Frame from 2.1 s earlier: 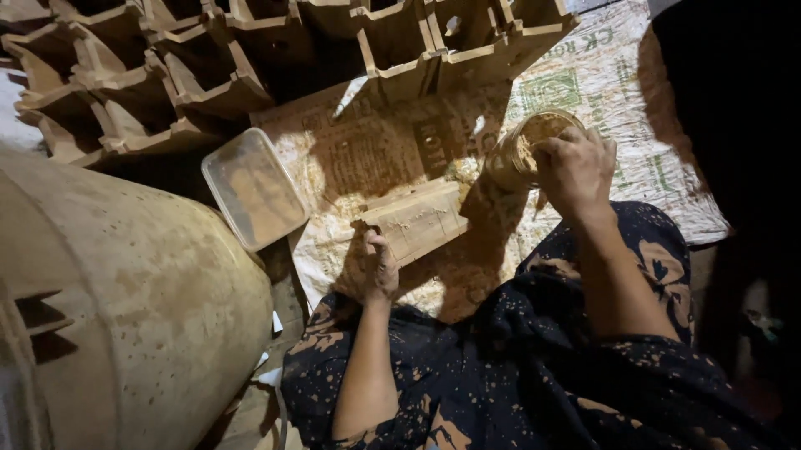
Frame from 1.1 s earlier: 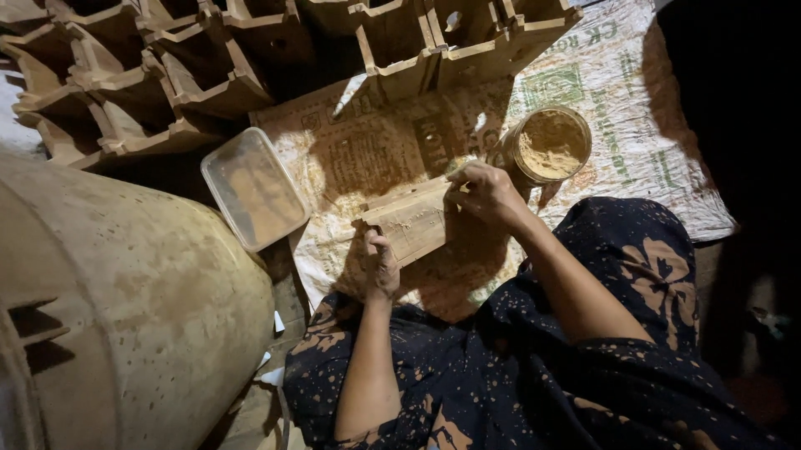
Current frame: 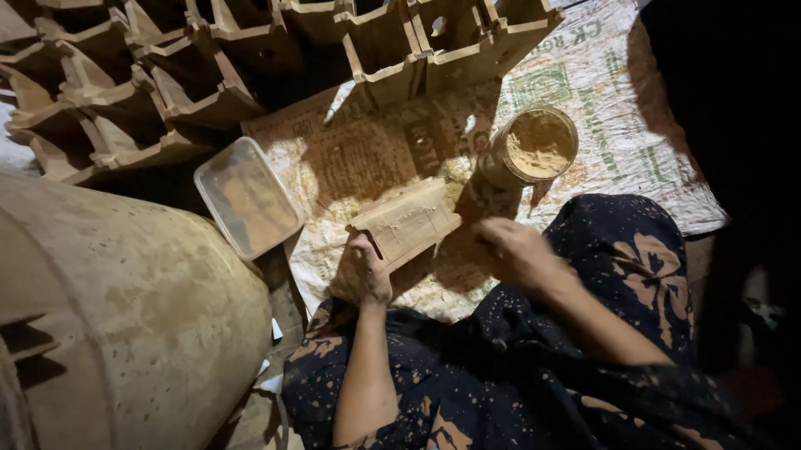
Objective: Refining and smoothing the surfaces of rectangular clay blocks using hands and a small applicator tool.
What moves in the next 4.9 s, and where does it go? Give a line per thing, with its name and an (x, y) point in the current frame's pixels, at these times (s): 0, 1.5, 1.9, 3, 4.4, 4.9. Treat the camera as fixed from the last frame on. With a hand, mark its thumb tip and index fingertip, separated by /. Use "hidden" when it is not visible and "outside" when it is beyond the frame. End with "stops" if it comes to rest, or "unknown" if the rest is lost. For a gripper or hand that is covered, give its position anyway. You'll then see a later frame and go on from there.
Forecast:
hollow rectangular tan block: (405, 224) (420, 254) (421, 256) (412, 261) (415, 240) (412, 236)
small white applicator bottle: hidden (482, 280) (475, 297) (457, 294) (409, 294) (404, 292)
left hand: (355, 240)/(363, 235) (377, 283)/(376, 267) (388, 287)/(376, 276) (378, 282)/(383, 272) (411, 278)/(380, 271) (425, 273)/(376, 266)
right hand: (479, 243)/(478, 232) (479, 292)/(472, 276) (460, 312)/(469, 293) (458, 311)/(458, 288) (414, 298)/(416, 288) (414, 293)/(415, 287)

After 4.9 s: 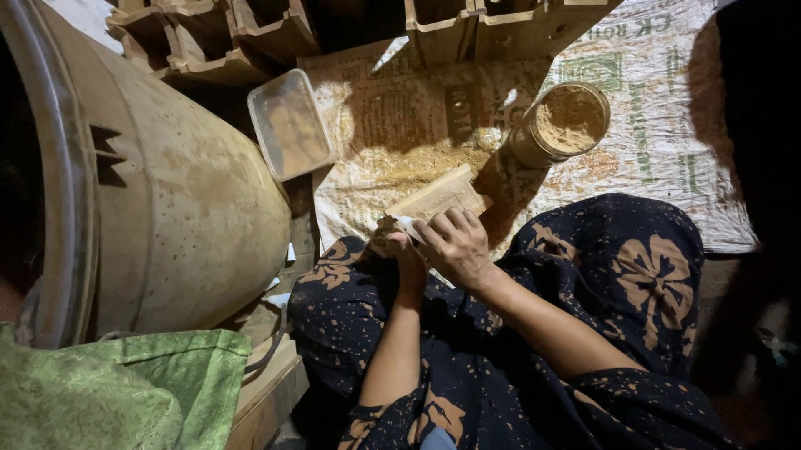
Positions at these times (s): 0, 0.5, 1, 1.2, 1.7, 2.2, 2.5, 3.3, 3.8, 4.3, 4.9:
hollow rectangular tan block: (434, 202) (433, 202) (434, 202) (433, 201) (430, 204) (430, 201) (427, 203) (416, 215) stops
small white applicator bottle: (409, 225) (407, 226) (408, 225) (408, 224) (411, 223) (416, 219) (418, 218) (432, 213) (439, 209) (446, 206) (451, 202)
left hand: (438, 241)/(394, 223) (414, 240)/(405, 225) (406, 236)/(396, 224) (417, 243)/(400, 228) (414, 238)/(390, 224) (394, 229)/(398, 212) (385, 232)/(401, 211) (386, 234)/(390, 219) (387, 232)/(389, 216) (404, 233)/(391, 216) (384, 237)/(389, 217)
right hand: (419, 228)/(420, 222) (413, 226)/(414, 223) (418, 226)/(414, 225) (419, 227)/(421, 227) (422, 227)/(422, 222) (421, 225)/(425, 219) (425, 223)/(429, 216) (440, 219)/(441, 211) (448, 217)/(447, 208) (453, 216)/(455, 207) (456, 214)/(460, 203)

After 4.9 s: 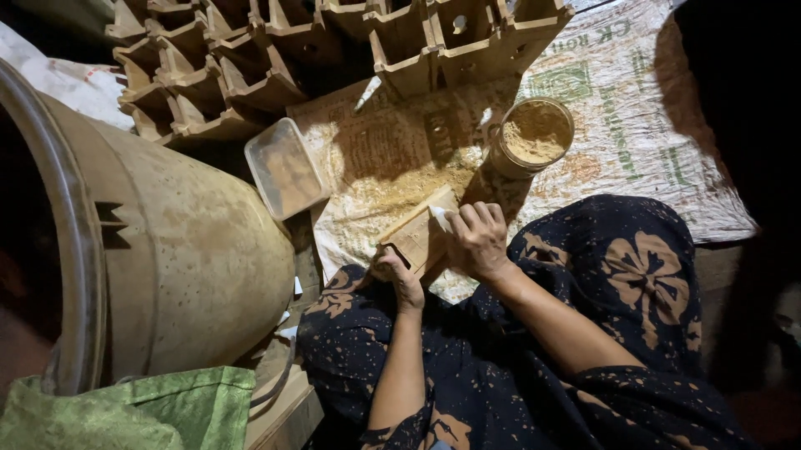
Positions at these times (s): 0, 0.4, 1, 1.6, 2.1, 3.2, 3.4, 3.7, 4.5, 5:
hollow rectangular tan block: (417, 234) (418, 234) (418, 235) (419, 235) (420, 230) (371, 179) (370, 183) (383, 201) (403, 217) (418, 234)
small white applicator bottle: (442, 216) (449, 213) (454, 209) (461, 206) (489, 204) (607, 154) (583, 153) (556, 162) (554, 174) (554, 174)
left hand: (387, 256)/(390, 235) (387, 255)/(389, 233) (384, 256)/(388, 236) (384, 252)/(383, 236) (412, 248)/(381, 244) (402, 211)/(383, 202) (393, 216)/(371, 201) (379, 234)/(350, 222) (388, 245)/(355, 232) (374, 240)/(384, 226)
right hand: (449, 227)/(450, 217) (454, 226)/(455, 213) (457, 219)/(463, 209) (462, 214)/(466, 205) (490, 214)/(493, 198) (584, 154)/(605, 153) (565, 157)/(585, 154) (550, 166)/(556, 158) (583, 177)/(598, 152) (452, 241)/(456, 216)

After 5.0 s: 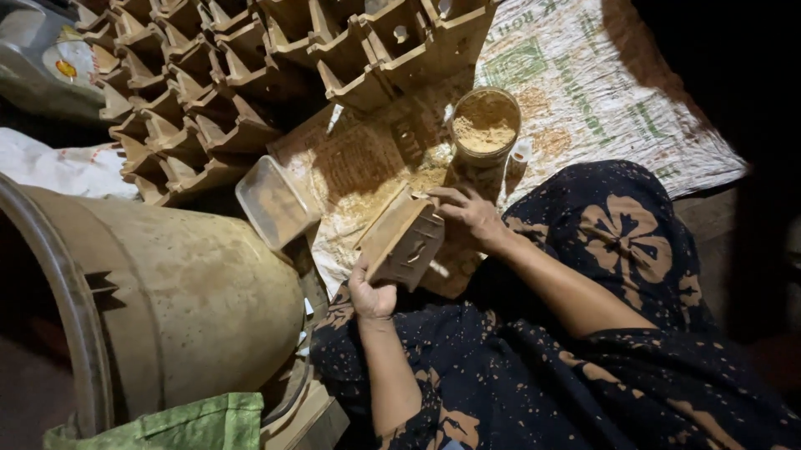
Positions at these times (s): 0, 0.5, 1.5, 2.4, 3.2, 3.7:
left hand: (363, 255)/(371, 239) (400, 256)/(387, 250) (395, 266)/(382, 251) (394, 260)/(389, 266) (414, 260)/(404, 257) (415, 264)/(405, 256)
right hand: (437, 240)/(436, 215) (468, 225)/(455, 208) (593, 141)/(613, 108) (482, 172)/(482, 169) (481, 165)/(475, 164) (463, 220)/(448, 216)

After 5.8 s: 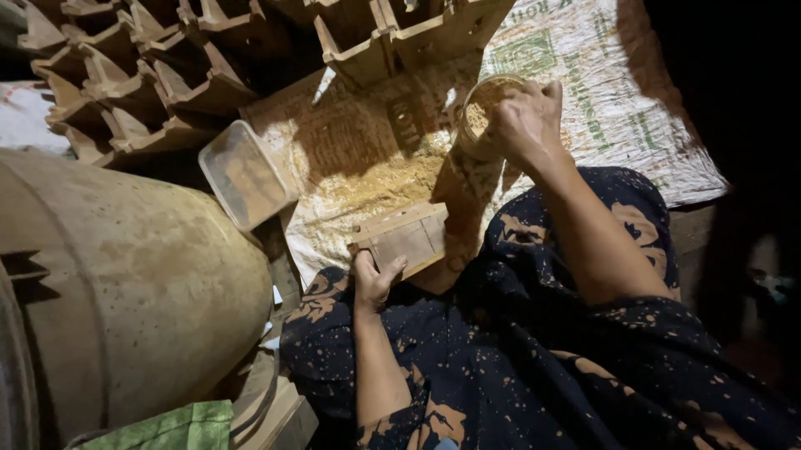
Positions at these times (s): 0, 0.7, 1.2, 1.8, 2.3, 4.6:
right hand: (487, 128)/(507, 133) (448, 216)/(446, 208) (443, 208)/(441, 203) (481, 145)/(486, 142) (483, 140)/(491, 142) (488, 125)/(503, 130)

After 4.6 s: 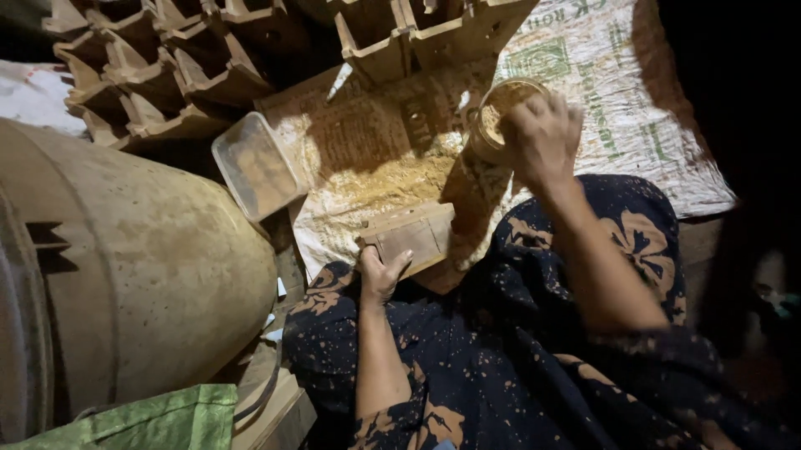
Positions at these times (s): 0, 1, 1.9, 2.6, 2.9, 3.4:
right hand: (499, 125)/(513, 130) (430, 225)/(433, 205) (424, 212)/(431, 195) (523, 106)/(545, 110) (477, 165)/(482, 177) (440, 218)/(445, 215)

